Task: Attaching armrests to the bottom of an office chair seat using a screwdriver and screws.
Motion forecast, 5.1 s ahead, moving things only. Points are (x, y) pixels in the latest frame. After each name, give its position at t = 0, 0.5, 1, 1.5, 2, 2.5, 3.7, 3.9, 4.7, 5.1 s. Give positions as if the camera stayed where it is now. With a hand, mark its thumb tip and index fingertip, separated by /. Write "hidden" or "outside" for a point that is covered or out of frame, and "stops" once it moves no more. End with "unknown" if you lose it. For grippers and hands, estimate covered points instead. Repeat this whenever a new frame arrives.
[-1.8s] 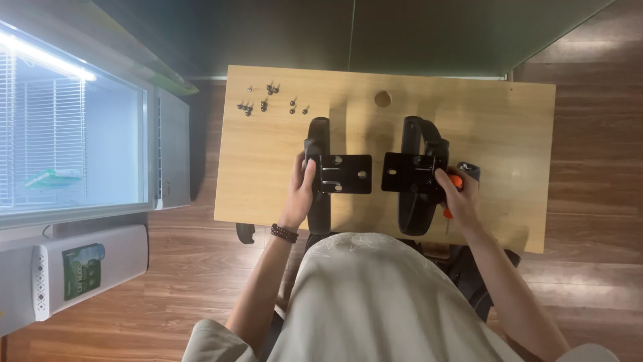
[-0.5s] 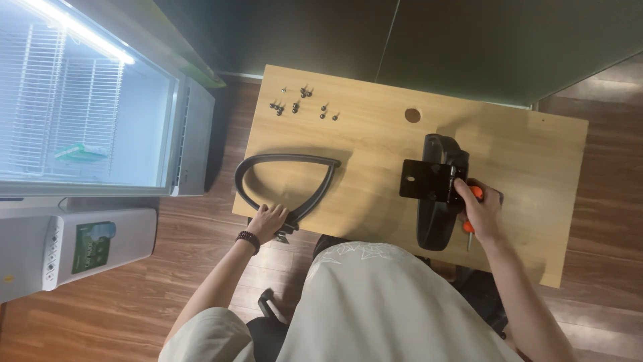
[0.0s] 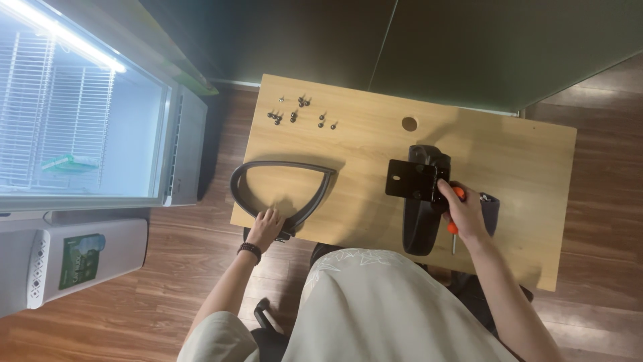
black loop armrest with metal bracket: (423, 193) (420, 190) (420, 194) (412, 196) (404, 188) (404, 190) (380, 192) (374, 193) (364, 192) (367, 191)
orange and blue screwdriver: (456, 212) (450, 209) (445, 205) (441, 206) (427, 207) (428, 211) (423, 125) (355, 117) (317, 110) (319, 114)
left hand: (275, 228)/(281, 216) (320, 201)/(310, 177) (423, 177)/(418, 144) (398, 169)/(385, 140) (414, 206)/(406, 195) (410, 191)/(414, 199) (388, 199)/(391, 197) (380, 203)/(382, 201) (370, 194)/(376, 194) (373, 194)/(377, 192)
right hand: (442, 183)/(438, 194) (434, 179)/(432, 192) (428, 179)/(426, 192) (421, 184)/(423, 199) (414, 181)/(413, 194) (415, 188)/(412, 196) (402, 128)/(406, 122) (346, 127)/(349, 119) (299, 125)/(297, 124) (298, 129)/(297, 127)

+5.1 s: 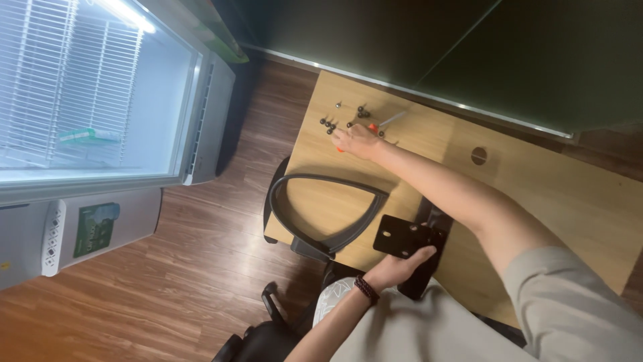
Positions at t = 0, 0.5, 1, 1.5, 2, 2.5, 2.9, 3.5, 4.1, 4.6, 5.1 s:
black loop armrest with metal bracket: (423, 242) (436, 240) (456, 241) (455, 243) (458, 246) (457, 246) (459, 245) stops
orange and blue screwdriver: (371, 130) (492, 210) (522, 240) (513, 247) (505, 255) (509, 261) (520, 253) (511, 251) (505, 243) (516, 250) (515, 254)
small dark screw: hidden (461, 202) (490, 230) (486, 236) (483, 237) hidden hidden hidden hidden hidden hidden
left hand: (431, 250)/(433, 244) (445, 245)/(448, 241) (472, 246)/(468, 243) (467, 248)/(470, 241) (470, 251)/(472, 245) (469, 252)/(470, 246) (472, 247)/(473, 239) stops
right hand: (345, 142)/(344, 140) (464, 210)/(467, 204) (499, 233)/(505, 231) (493, 245)/(496, 232) (485, 245)/(496, 243) (490, 247)/(506, 249) (496, 242)/(511, 242) (489, 243)/(499, 238) (484, 242)/(495, 235) (491, 246)/(500, 236) (487, 249)/(500, 240)

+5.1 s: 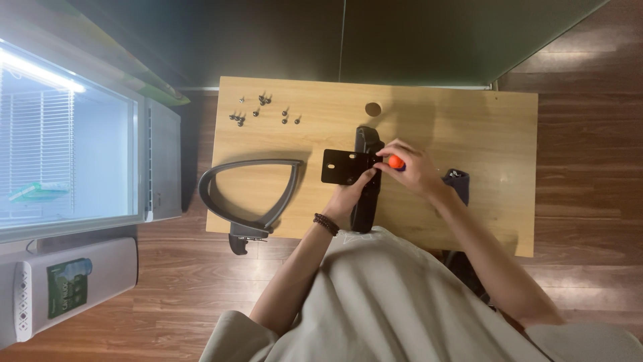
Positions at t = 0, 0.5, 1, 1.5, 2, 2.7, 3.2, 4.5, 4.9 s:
orange and blue screwdriver: (397, 163) (397, 161) (395, 160) (422, 129) (406, 131) (405, 132) (394, 141) (399, 133) (394, 133)
right hand: (375, 166)/(383, 155) (377, 164)/(385, 156) (374, 163)/(386, 155) (410, 136)/(410, 115) (402, 126)/(404, 111) (393, 128)/(406, 105) (381, 150)/(378, 124) (404, 130)/(402, 110) (392, 136)/(397, 105)

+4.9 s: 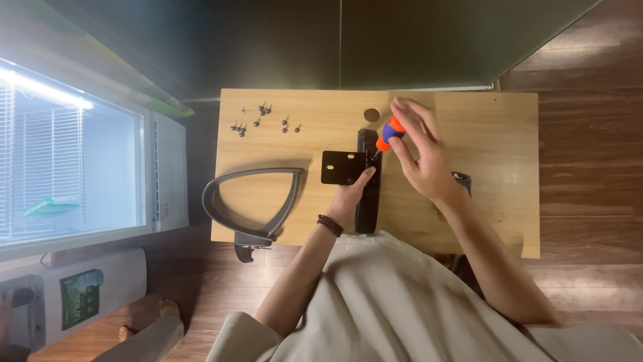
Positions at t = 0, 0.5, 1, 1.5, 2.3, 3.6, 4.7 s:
black loop armrest with metal bracket: (364, 174) (364, 174) (364, 175) (361, 175) (338, 182) (334, 188) (366, 174)
orange and blue screwdriver: (390, 135) (393, 132) (392, 135) (374, 145) (273, 121) (264, 133) (400, 193)
small dark screw: (257, 123) (257, 123) (257, 123) (257, 123) (257, 123) hidden (381, 179)
left hand: (372, 170)/(374, 166) (374, 171)/(376, 168) (372, 170)/(375, 167) (367, 173)/(370, 167) (342, 184)/(347, 180) (342, 188)/(347, 186) (376, 169)/(381, 169)
right hand: (389, 137)/(392, 106) (386, 134)/(398, 104) (391, 132)/(393, 113) (381, 150)/(370, 134) (265, 132)/(264, 125) (264, 139)/(261, 133) (381, 185)/(388, 180)

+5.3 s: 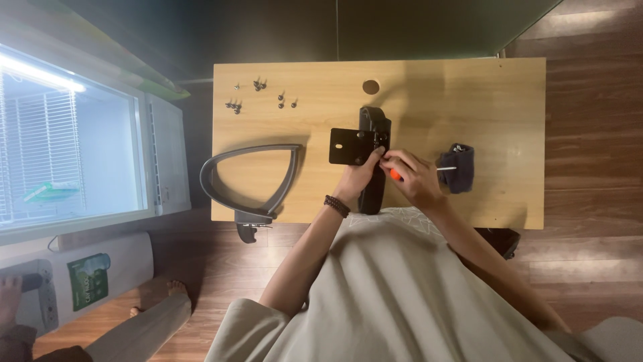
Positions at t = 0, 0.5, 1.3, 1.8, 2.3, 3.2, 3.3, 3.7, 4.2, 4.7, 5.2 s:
orange and blue screwdriver: (399, 174) (400, 174) (400, 172) (402, 171) (401, 174) (412, 167) (437, 145) (425, 111) (418, 114) (395, 126) (391, 136)
right hand: (382, 169)/(386, 163) (380, 168)/(388, 163) (381, 166)/(388, 162) (383, 164)/(390, 159) (382, 165)/(389, 161) (391, 159)/(396, 150) (418, 132)/(421, 129) (422, 100)/(432, 84) (416, 101)/(427, 85) (399, 130)/(386, 100) (386, 143)/(391, 114)

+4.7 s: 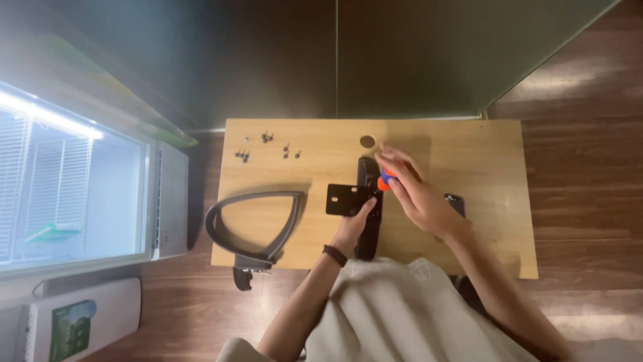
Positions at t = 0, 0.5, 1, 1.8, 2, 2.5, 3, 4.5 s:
orange and blue screwdriver: (386, 178) (383, 186) (375, 188) stops
right hand: (390, 181)/(377, 156) (379, 192)/(382, 167) (376, 193)/(370, 171) (383, 196)/(374, 172) (381, 189)/(376, 172) (374, 191)/(367, 174) (384, 187)/(375, 168) (383, 183)/(371, 167)

